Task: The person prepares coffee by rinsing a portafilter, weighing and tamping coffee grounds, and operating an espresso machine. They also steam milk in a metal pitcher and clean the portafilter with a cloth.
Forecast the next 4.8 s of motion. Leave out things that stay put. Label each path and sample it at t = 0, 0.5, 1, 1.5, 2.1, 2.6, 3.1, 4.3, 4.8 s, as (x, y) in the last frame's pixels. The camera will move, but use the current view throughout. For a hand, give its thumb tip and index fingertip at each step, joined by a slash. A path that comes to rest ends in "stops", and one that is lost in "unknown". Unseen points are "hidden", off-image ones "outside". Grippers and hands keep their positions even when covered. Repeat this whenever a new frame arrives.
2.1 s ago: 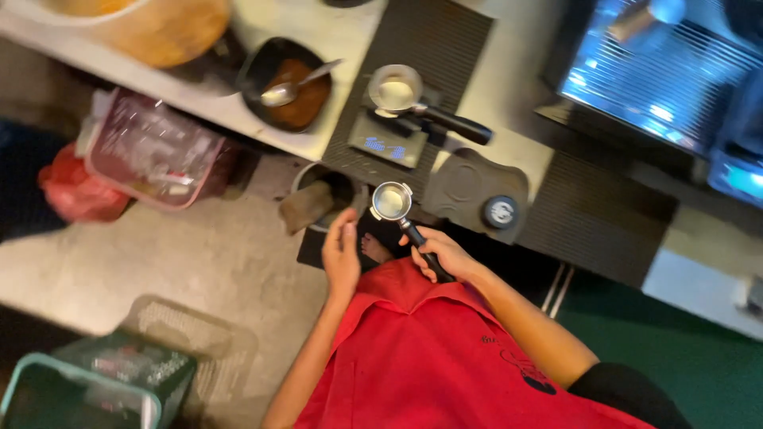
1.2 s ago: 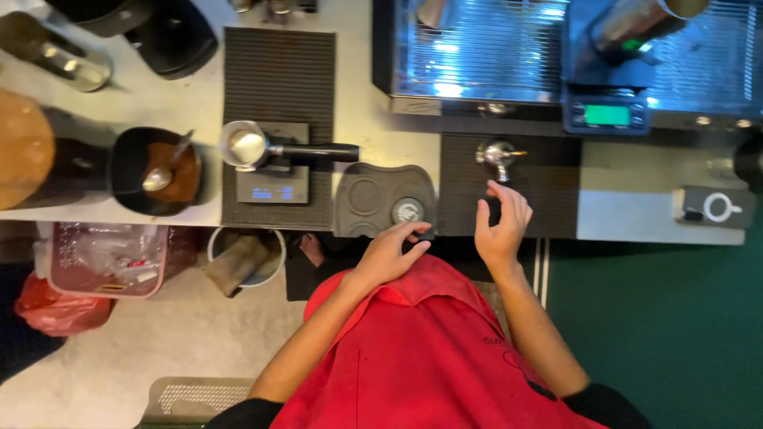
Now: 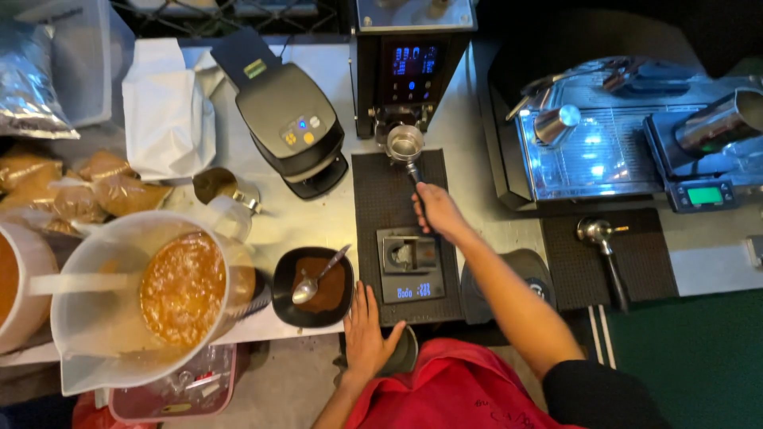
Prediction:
black-handled steel portafilter: (412, 168) (403, 154) stops
left hand: (404, 321)/(368, 287) (407, 321)/(367, 286) (409, 321)/(368, 284) (407, 322)/(368, 283) (405, 323)/(368, 283) (405, 322)/(369, 282) (406, 322)/(368, 283) (397, 329)/(367, 291) (323, 322)/(300, 314)
right hand: (420, 184)/(415, 200) (412, 165)/(412, 158) (454, 284)/(449, 265) stops

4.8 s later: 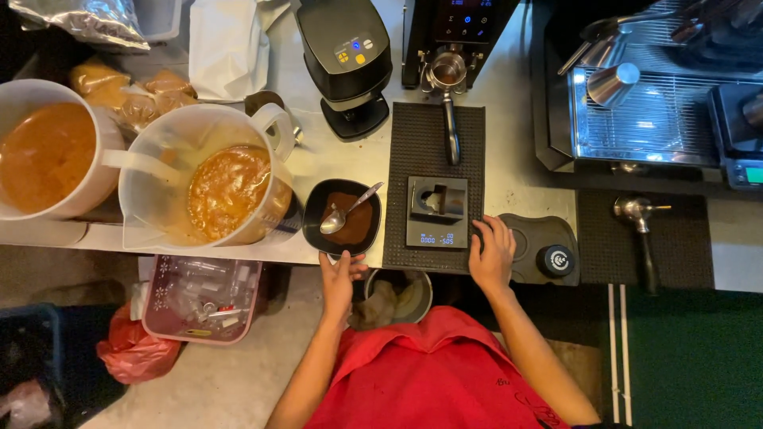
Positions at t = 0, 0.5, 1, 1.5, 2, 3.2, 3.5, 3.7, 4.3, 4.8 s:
black bowl of coffee grounds with spoon: (342, 217) (348, 190) stops
left hand: (346, 253)/(325, 246) (357, 228)/(331, 220) (393, 250)/(397, 234) (391, 246)/(394, 234) (389, 244)/(394, 235) (394, 253)/(394, 226) (407, 257)/(395, 224) (396, 255)/(393, 224) (414, 257)/(396, 217) (410, 258)/(397, 221)

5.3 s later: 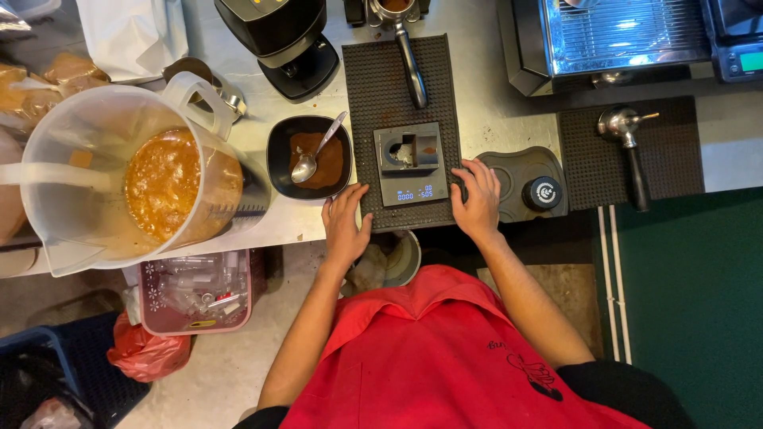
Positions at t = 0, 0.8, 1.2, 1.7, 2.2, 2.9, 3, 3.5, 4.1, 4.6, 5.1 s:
left hand: (371, 216)/(367, 187) (409, 215)/(371, 174) (402, 215)/(368, 176) (391, 221)/(365, 183) (378, 223)/(361, 184) (377, 223)/(360, 185) (391, 226)/(364, 185) (368, 220)/(358, 185) (377, 217)/(359, 184) stops

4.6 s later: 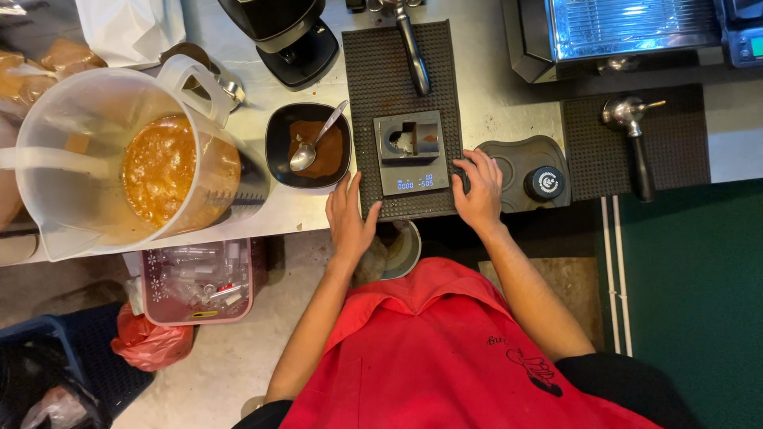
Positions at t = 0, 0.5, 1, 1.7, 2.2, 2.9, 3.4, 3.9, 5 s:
left hand: (376, 203)/(359, 173) (375, 205)/(358, 173) (377, 206)/(359, 175) (375, 198)/(357, 169) (374, 205)/(359, 178) (374, 206)/(359, 179) (382, 207)/(367, 176) (385, 204)/(368, 171) (383, 218)/(368, 181)

